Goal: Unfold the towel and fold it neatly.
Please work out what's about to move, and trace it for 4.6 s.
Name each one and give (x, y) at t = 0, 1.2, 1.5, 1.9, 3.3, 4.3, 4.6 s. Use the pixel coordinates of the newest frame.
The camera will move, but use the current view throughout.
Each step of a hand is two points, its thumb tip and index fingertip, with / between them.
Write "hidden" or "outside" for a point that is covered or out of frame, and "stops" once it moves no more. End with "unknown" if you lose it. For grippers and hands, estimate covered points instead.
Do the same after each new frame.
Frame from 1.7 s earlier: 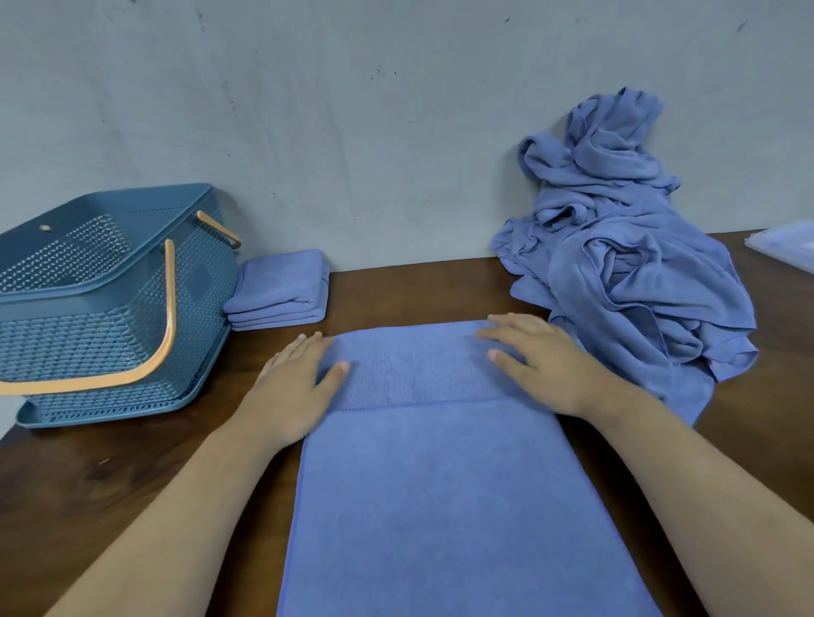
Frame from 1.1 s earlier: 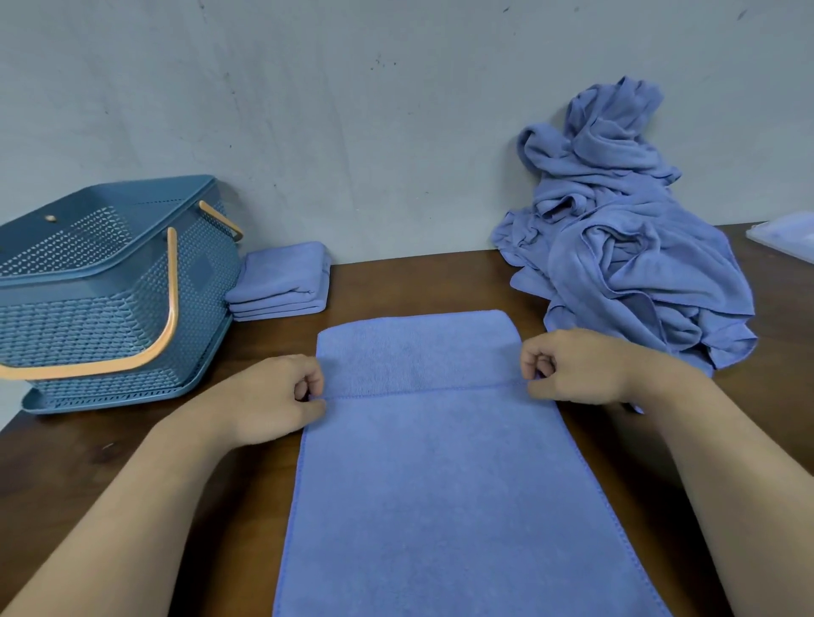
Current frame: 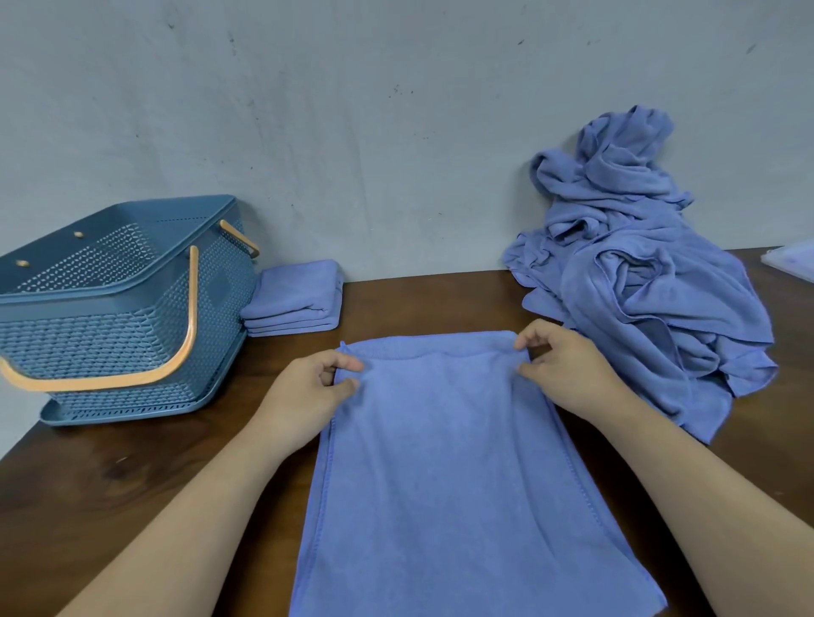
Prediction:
left hand: (356, 379)/(364, 364) (342, 375)/(348, 350) (350, 389)/(349, 362) (349, 382)/(344, 352) (401, 349)/(408, 340) (399, 347)/(412, 332) (426, 383)/(423, 364)
right hand: (525, 367)/(518, 353) (526, 349)/(520, 344) (525, 352)/(509, 349) (527, 356)/(507, 352) (519, 352)/(504, 347) (526, 358)/(503, 343) (519, 347)/(497, 335)

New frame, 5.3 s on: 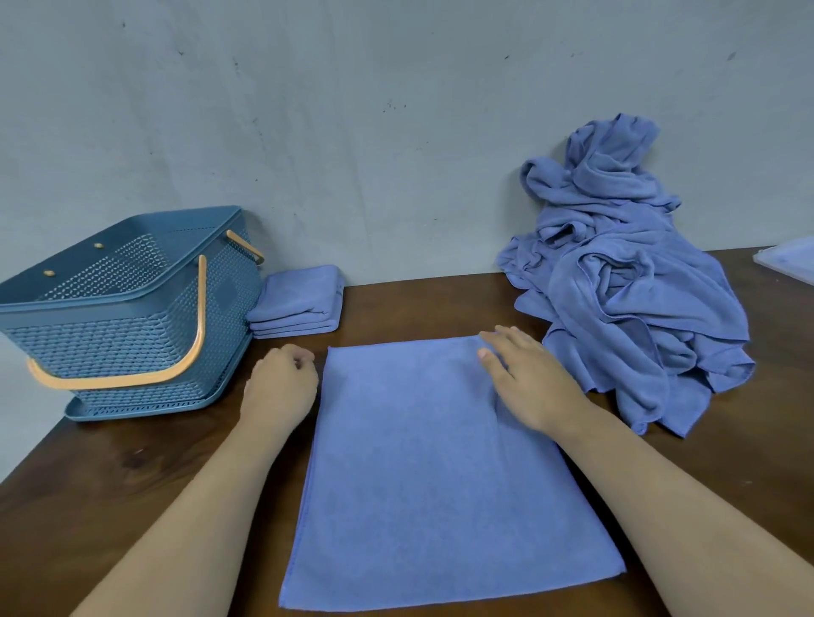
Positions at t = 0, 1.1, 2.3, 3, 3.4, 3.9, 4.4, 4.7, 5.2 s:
blue microfiber towel: (432, 464) (426, 461) (410, 469) (412, 469) (412, 467) (414, 462) (416, 466) stops
left hand: (303, 363)/(312, 361) (402, 448)/(376, 389) (356, 598)/(323, 467) outside (441, 610)/(426, 615) (461, 603)/(447, 581) (300, 606)/(310, 596) (296, 605)/(304, 588) (272, 581)/(289, 543)
right hand: (485, 352)/(482, 336) (452, 455)/(457, 394) (501, 575)/(494, 477) (507, 615)/(458, 614) outside/(457, 595) (472, 591)/(467, 581) (573, 550)/(549, 534) (575, 527)/(551, 513) (577, 518)/(554, 506)

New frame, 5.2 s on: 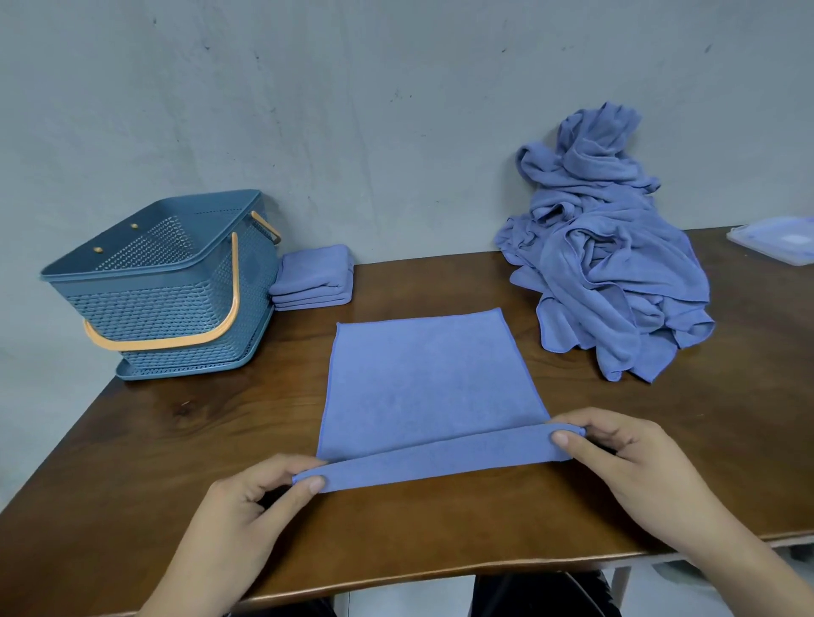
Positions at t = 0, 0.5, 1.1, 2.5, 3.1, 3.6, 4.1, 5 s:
blue microfiber towel: (430, 403) (424, 345) (427, 359) (420, 352) (427, 350) (428, 349) (440, 357) (436, 353)
left hand: (319, 482)/(327, 461) (325, 304)/(331, 310) (337, 337)/(347, 329) (401, 371)/(390, 326) (418, 371)/(399, 322) (400, 342)/(378, 309) (448, 369)/(445, 330) (443, 360)/(439, 323)
right hand: (557, 435)/(540, 427) (513, 290)/(504, 290) (503, 318)/(490, 314) (438, 369)/(443, 316) (445, 363)/(454, 311) (451, 360)/(457, 311) (493, 324)/(500, 323) (489, 327)/(480, 315)

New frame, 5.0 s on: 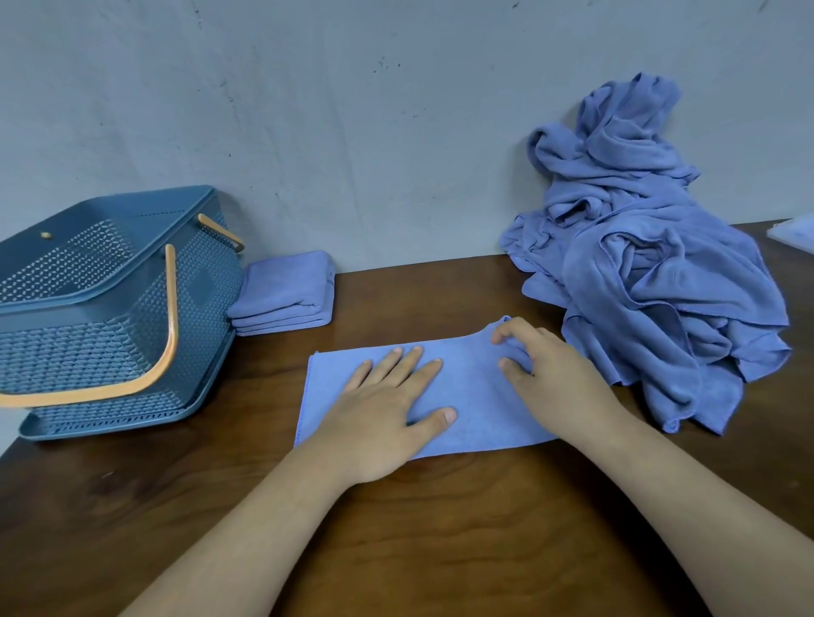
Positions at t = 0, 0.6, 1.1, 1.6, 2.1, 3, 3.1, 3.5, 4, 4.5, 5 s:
blue microfiber towel: (439, 393) (438, 396) (446, 385) (438, 383) (384, 397) (364, 404) (368, 402) (352, 407) (373, 396) (370, 393) (341, 378)
left hand: (450, 408)/(442, 353) (451, 409)/(442, 356) (406, 395)/(423, 360) (407, 404)/(396, 354) (326, 403)/(325, 364) (312, 398)/(317, 360) (311, 397)/(318, 360) (339, 391)/(356, 351) (346, 410)/(339, 364) (344, 369)/(316, 378) (303, 337)/(325, 331)
right hand: (506, 359)/(493, 343) (493, 357)/(492, 322) (526, 348)/(517, 310) (502, 359)/(496, 312) (393, 342)/(375, 287) (384, 355)/(355, 341) (374, 381)/(363, 358) (334, 432)/(329, 361) (408, 364)/(426, 355) (389, 360)/(403, 354) (367, 352)/(369, 320)

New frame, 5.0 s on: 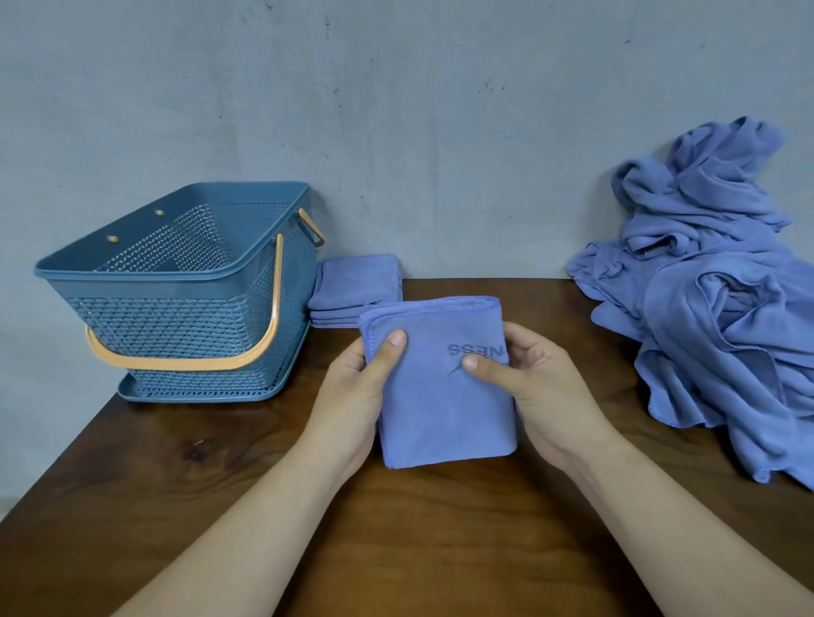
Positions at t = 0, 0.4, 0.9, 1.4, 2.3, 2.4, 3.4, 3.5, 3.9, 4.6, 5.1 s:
blue microfiber towel: (441, 382) (461, 381) (450, 357) (419, 311) (359, 263) (356, 256) (359, 278) (359, 278) stops
blue microfiber towel: hidden hidden hidden hidden hidden hidden hidden hidden hidden (772, 358) (709, 357)
left hand: (404, 337)/(417, 334) (425, 338)/(430, 319) (411, 345)/(413, 323) (365, 317)/(357, 287) (358, 337)/(353, 314) (359, 337)/(352, 314) (369, 345)/(362, 319) (370, 346)/(364, 320) (377, 351)/(374, 329) (498, 426)/(509, 398) (463, 403)/(474, 377)
right hand: (466, 359)/(465, 329) (492, 325)/(479, 327) (478, 355)/(479, 307) (449, 306)/(445, 248) (386, 269)/(369, 239) (375, 258)/(361, 224) (334, 279)/(349, 258) (333, 278)/(349, 257) (389, 278)/(385, 286) (718, 306)/(752, 256) (629, 264)/(628, 277)

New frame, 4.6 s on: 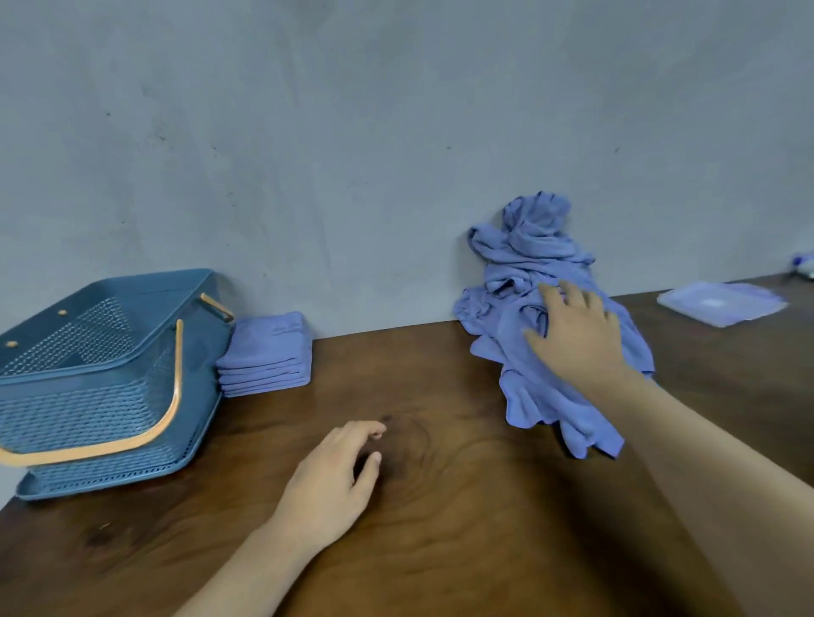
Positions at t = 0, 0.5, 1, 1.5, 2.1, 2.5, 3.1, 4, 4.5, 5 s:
blue microfiber towel: (572, 363) (520, 369) (383, 422) (397, 464) (412, 453) (412, 460) (391, 475) (396, 490) (398, 500) (404, 494)
left hand: (379, 453)/(386, 428) (352, 440)/(358, 415) (313, 419)/(311, 398) (325, 478)/(352, 435) (321, 415)/(301, 374) (372, 462)/(384, 449) (358, 466)/(356, 452) (342, 457)/(347, 432) (331, 434)/(334, 434) (343, 435)/(337, 407)
right hand: (532, 330)/(548, 291) (459, 308)/(461, 318) (397, 398)/(387, 387) (396, 468)/(408, 461) (409, 364)/(408, 330) (431, 416)/(413, 411) (409, 457)/(395, 443) (424, 414)/(414, 400) (423, 409)/(411, 406) (468, 399)/(470, 404)

